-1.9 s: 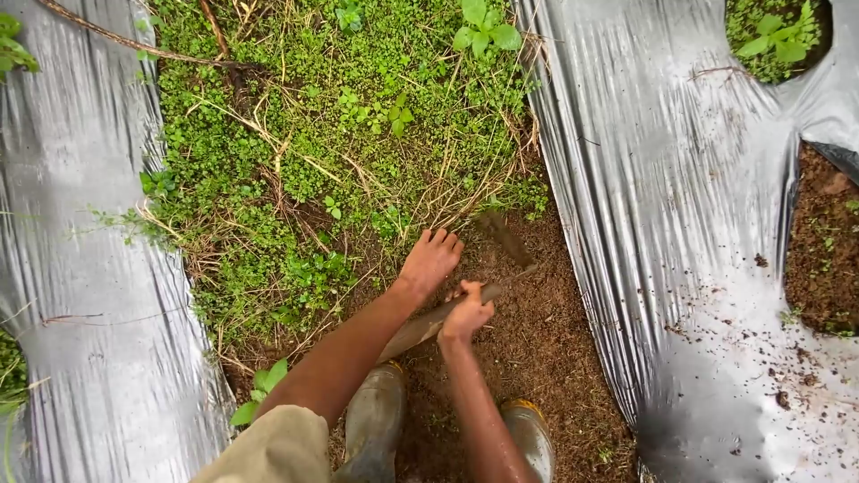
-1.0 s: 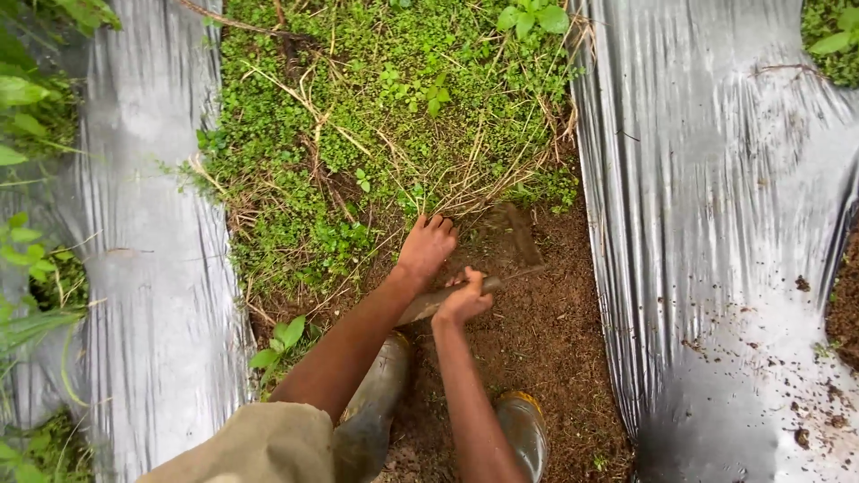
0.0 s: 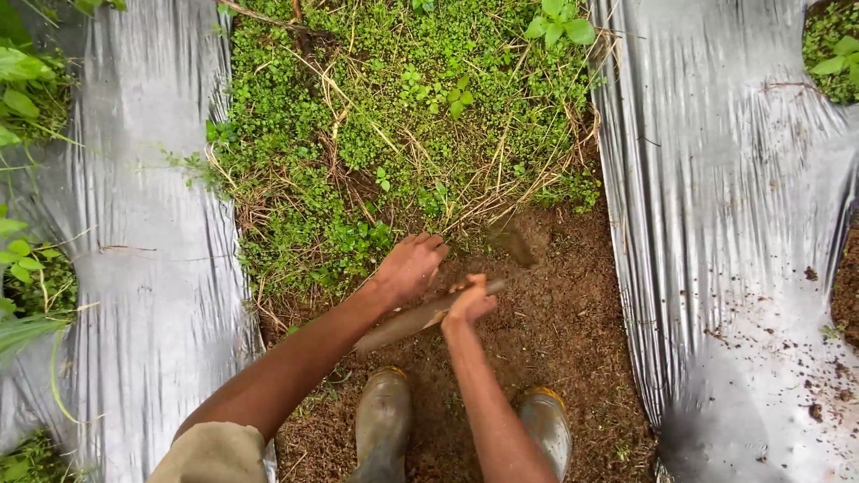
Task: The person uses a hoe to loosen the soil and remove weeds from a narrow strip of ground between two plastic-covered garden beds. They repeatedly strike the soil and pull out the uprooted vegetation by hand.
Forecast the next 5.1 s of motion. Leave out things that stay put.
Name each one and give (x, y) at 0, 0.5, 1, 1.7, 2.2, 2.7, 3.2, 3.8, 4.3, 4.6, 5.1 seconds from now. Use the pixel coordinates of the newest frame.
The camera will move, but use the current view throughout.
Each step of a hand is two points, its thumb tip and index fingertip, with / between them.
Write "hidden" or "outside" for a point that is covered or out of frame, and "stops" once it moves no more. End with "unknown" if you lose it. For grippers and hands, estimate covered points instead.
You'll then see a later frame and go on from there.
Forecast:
short wooden-handled hoe: (440, 310) (426, 333) (486, 320) (466, 310) (449, 322) (440, 326) (473, 325) (449, 330) (500, 326) (462, 325) (441, 322)
left hand: (431, 269)/(440, 255) (468, 247)/(468, 228) (453, 245)/(454, 240) (454, 271)/(469, 262) (463, 267)/(461, 261) (459, 262)/(467, 247) (483, 268)/(487, 251) (477, 255)/(484, 244) (469, 252)/(474, 237) (446, 263)/(448, 242) (425, 255)/(432, 242)
right hand: (469, 274)/(477, 280) (439, 298)/(446, 302) (521, 288)/(523, 290) (497, 280)/(499, 286) (474, 288)/(474, 296) (467, 296)/(467, 304) (498, 298)/(498, 305) (477, 297)/(474, 304) (528, 297)/(528, 303) (490, 287)/(490, 293) (462, 286)/(465, 291)

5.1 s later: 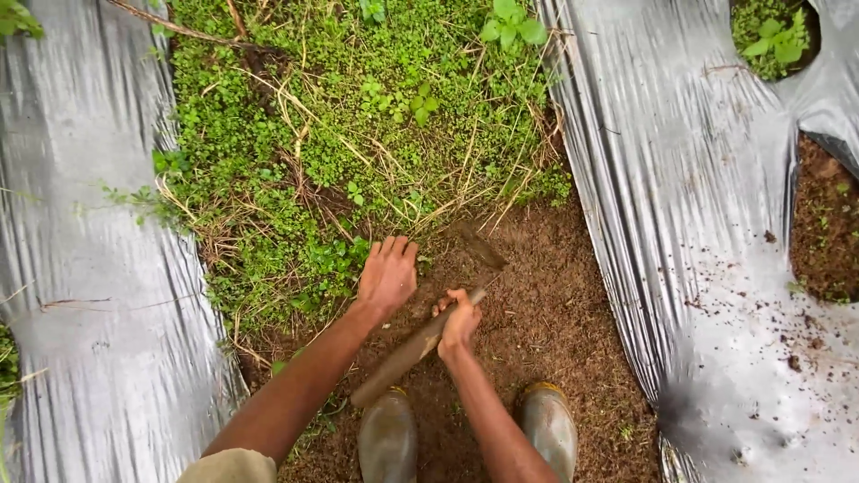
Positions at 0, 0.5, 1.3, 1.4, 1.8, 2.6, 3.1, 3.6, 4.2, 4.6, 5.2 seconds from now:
short wooden-handled hoe: (432, 331) (447, 331) (467, 324) (471, 317) (439, 335) (413, 343) (394, 351) (410, 342) (375, 362) (436, 311) (397, 335)
left hand: (407, 265)/(412, 251) (428, 247)/(425, 244) (425, 269)/(437, 254) (427, 277)/(425, 251) (410, 275)/(418, 256) (412, 266)/(414, 248) (395, 266)/(401, 242) (409, 277)/(407, 259) (385, 283)/(378, 260) (413, 301)/(417, 270) (326, 339)/(321, 335)
right hand: (449, 292)/(453, 296) (437, 296)/(440, 298) (473, 268)/(474, 274) (487, 267)/(492, 275) (458, 288)/(457, 290) (430, 298)/(433, 304) (408, 310)/(409, 316) (429, 296)/(428, 302) (385, 325)/(386, 328) (453, 264)/(457, 271) (406, 283)/(412, 287)

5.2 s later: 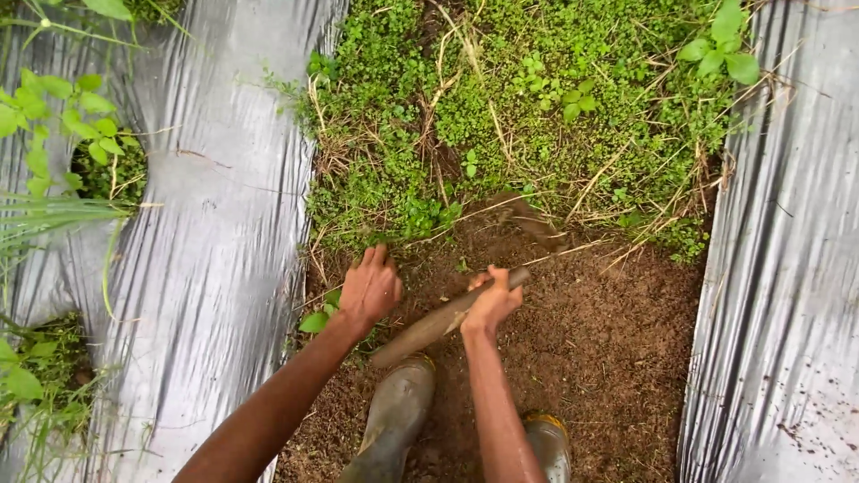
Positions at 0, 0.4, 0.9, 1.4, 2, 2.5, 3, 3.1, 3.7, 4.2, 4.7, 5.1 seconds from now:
short wooden-handled hoe: (460, 310) (429, 334) (432, 321) (406, 333) (395, 352) (396, 352) (406, 341) (415, 337) (420, 322) (414, 326) (396, 359) (446, 303)
left hand: (391, 282)/(387, 276) (450, 256)/(467, 227) (439, 261)/(449, 248) (424, 253)/(431, 246) (404, 245)/(406, 232) (418, 254)/(422, 226) (404, 262)/(409, 249) (405, 263)/(408, 252) (389, 265)/(395, 255) (364, 270)/(374, 259) (371, 247)/(373, 228) (383, 262)/(384, 244)
right hand: (490, 265)/(494, 272) (453, 298)/(452, 300) (447, 279)/(456, 281) (421, 294)/(423, 298) (416, 308)/(419, 312) (414, 305)/(415, 305) (425, 298)/(426, 306) (436, 289)/(438, 294) (445, 280)/(450, 281) (442, 285)/(451, 285) (408, 312)/(410, 309) (465, 236)/(455, 251)

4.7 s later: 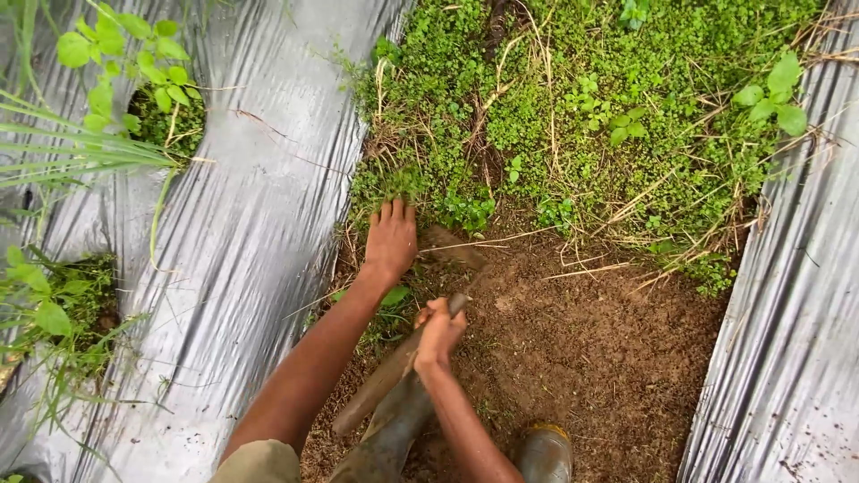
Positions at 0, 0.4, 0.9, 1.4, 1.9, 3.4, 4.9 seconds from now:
short wooden-handled hoe: (413, 346) (473, 298) (474, 306) (471, 314) (464, 320) (463, 350) (384, 367)
left hand: (403, 233)/(408, 216) (410, 250)/(414, 233) (415, 252)/(418, 246) (408, 261)/(413, 248) (383, 258)/(379, 247) (441, 274)/(435, 272) (373, 272)/(376, 271)
right hand: (431, 302)/(433, 300) (501, 236)/(488, 249) (461, 252)/(460, 275) (462, 259)/(460, 280) (454, 258)/(450, 275) (460, 305)/(454, 318) (421, 321)/(413, 332)

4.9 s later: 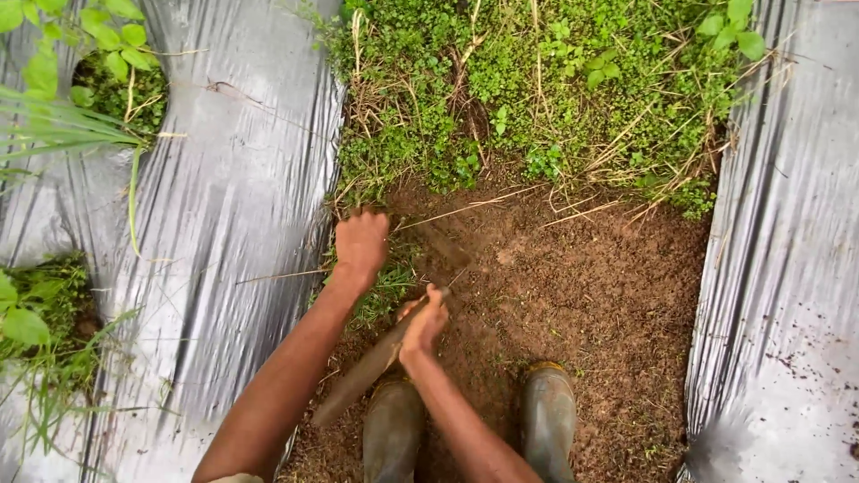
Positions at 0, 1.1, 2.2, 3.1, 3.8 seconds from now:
short wooden-handled hoe: (399, 335) (445, 247) (436, 261) (438, 264) (461, 262)
left hand: (372, 243)/(374, 242) (357, 212)/(352, 201) (363, 214)/(363, 206) (371, 246)/(377, 243) (402, 191)/(390, 167)
right hand: (430, 284)/(423, 297) (438, 190)/(432, 207) (418, 211)/(421, 232) (412, 218)/(414, 234) (464, 203)/(458, 225)

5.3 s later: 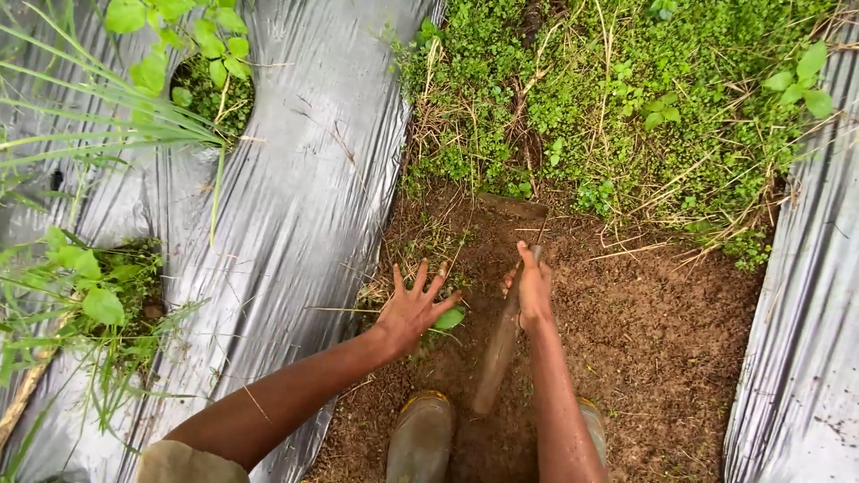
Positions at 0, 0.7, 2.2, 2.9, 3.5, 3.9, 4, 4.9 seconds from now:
short wooden-handled hoe: (514, 303) (437, 335) (517, 296) (665, 299) (722, 295) (686, 293) (698, 286) (672, 277)
clump of weeds with broad leaves: (429, 309) (417, 240) hidden hidden hidden hidden hidden hidden
left hand: (415, 351)/(457, 297) (396, 256)/(409, 216) (553, 241)/(549, 220) (733, 243)/(727, 235) (740, 238)/(758, 243) (689, 245)/(697, 241) (687, 257)/(685, 238) (715, 221)/(740, 214)
right hand: (520, 247)/(514, 260) (472, 277)/(462, 291) (558, 265)/(560, 273) (735, 285)/(745, 304) (769, 289)/(762, 287) (738, 281)/(733, 279) (759, 280)/(752, 281) (740, 278)/(723, 281)

